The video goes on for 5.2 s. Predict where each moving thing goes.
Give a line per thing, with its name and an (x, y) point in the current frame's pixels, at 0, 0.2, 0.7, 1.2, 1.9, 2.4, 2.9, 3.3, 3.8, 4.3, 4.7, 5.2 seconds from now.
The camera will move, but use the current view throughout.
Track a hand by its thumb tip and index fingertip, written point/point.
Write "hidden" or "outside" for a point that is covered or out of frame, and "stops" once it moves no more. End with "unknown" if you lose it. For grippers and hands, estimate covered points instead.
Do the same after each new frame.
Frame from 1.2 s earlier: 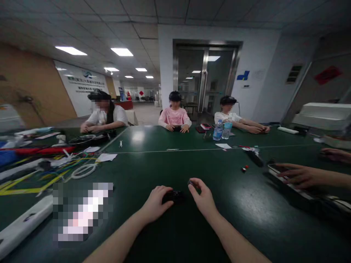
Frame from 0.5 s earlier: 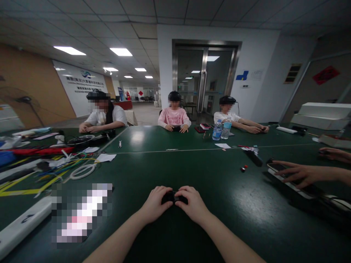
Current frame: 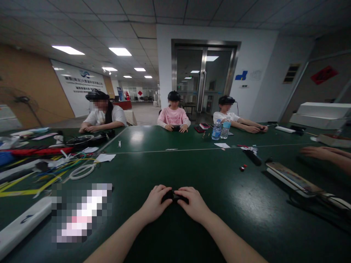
small dark battery: (176, 195) (176, 194) (175, 195) (175, 195) (177, 196) (177, 196) (179, 191) (187, 185) (195, 177) (199, 175) (197, 176) (190, 181)
right hand: (180, 201)/(174, 192) (180, 201)/(174, 191) (180, 199)/(177, 189) (181, 199)/(178, 190) (178, 203)/(175, 194) (178, 203)/(176, 196) (181, 196)/(179, 190) (186, 188)/(185, 183) (195, 179)/(195, 175) (199, 177)/(198, 175) (197, 178)/(197, 175) (189, 184)/(189, 180)

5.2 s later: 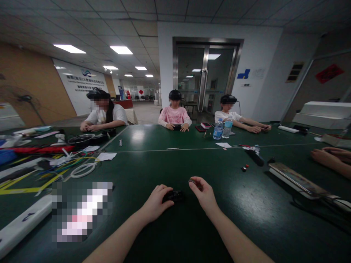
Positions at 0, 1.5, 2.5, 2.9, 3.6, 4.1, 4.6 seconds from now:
small dark battery: (191, 180) (176, 197) (176, 194) (176, 195) (177, 197) (178, 198) (183, 188)
right hand: (190, 183)/(190, 179) (180, 201)/(174, 193) (180, 200)/(177, 190) (180, 201)/(177, 191) (178, 202)/(176, 196) (178, 202)/(177, 198) (183, 191)/(181, 188)

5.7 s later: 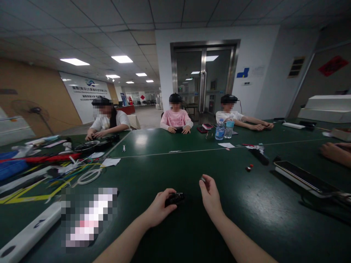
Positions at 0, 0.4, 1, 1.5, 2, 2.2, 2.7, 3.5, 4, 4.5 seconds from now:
small black device: (175, 199) (175, 199) (175, 199) (174, 200) (174, 200) (174, 199) (176, 196) (178, 185) stops
small dark battery: (203, 179) (198, 181) (192, 184) (181, 196) (179, 199) (178, 199) (179, 196) (182, 186) stops
left hand: (174, 207)/(175, 193) (174, 207)/(176, 193) (174, 208)/(176, 193) (175, 208)/(176, 193) (175, 206)/(176, 194) (174, 205)/(176, 193) (175, 203)/(176, 190) (180, 193)/(178, 181) stops
right hand: (201, 180)/(202, 176) (196, 183)/(196, 178) (191, 188)/(190, 181) (182, 201)/(180, 194) (181, 206)/(177, 198) (182, 205)/(177, 194) (184, 201)/(181, 187) (186, 190)/(184, 179) (185, 190)/(182, 181) (184, 190)/(181, 185)

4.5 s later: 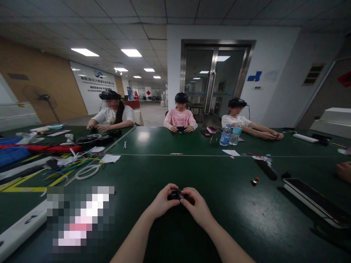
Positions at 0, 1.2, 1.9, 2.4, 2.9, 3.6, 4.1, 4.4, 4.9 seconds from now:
small black device: (175, 195) (177, 195) (173, 196) (173, 198) (176, 204) (178, 206) (175, 202) stops
small dark battery: (181, 195) (182, 196) (195, 187) (201, 185) (188, 193) (189, 192) (187, 194) (183, 199) (180, 203)
left hand: (179, 202)/(179, 190) (179, 202)/(180, 190) (174, 205)/(175, 191) (173, 205)/(175, 192) (175, 205)/(178, 201) (177, 215)/(178, 194) (175, 211)/(176, 198) stops
right hand: (183, 200)/(181, 194) (184, 201)/(181, 197) (196, 190)/(196, 185) (202, 187)/(203, 182) (188, 196)/(187, 190) (189, 194)/(188, 189) (188, 196)/(187, 190) (184, 203)/(181, 197) (181, 210)/(177, 200)

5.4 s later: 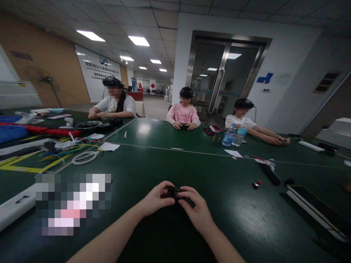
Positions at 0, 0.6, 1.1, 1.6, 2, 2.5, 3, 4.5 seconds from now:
small black device: (173, 193) (173, 194) (173, 196) (172, 199) stops
small dark battery: (177, 194) (177, 196) (175, 198) (172, 200) (172, 202) (175, 201) (193, 184) (177, 200)
left hand: (174, 202)/(175, 189) (173, 206)/(176, 188) (170, 192)/(180, 185) (164, 183)/(177, 185) (166, 186)/(179, 187) (168, 189)/(176, 189) (164, 183)/(176, 188) (166, 182)/(174, 191)
right hand: (181, 201)/(177, 195) (181, 203)/(179, 191) (180, 205)/(177, 194) (177, 209)/(174, 195) (175, 210)/(172, 199) (176, 205)/(175, 200) (192, 189)/(194, 182) (177, 204)/(173, 197)

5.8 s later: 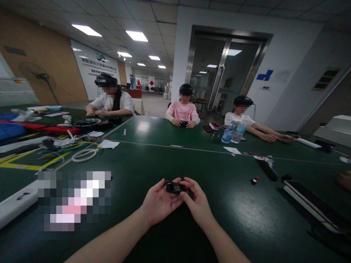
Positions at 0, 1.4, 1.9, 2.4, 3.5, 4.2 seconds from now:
small dark battery: (177, 188) (177, 188) (176, 189) (177, 191) (177, 194) (189, 185)
left hand: (168, 180)/(180, 178) (172, 193)/(177, 184) (173, 196)/(175, 181) (174, 200)/(176, 184) (172, 202)/(177, 188) (171, 202)/(176, 185)
right hand: (182, 193)/(184, 179) (182, 194)/(182, 182) (182, 195)/(181, 182) (179, 198)/(178, 189) (178, 200)/(177, 195) (187, 188)/(188, 184)

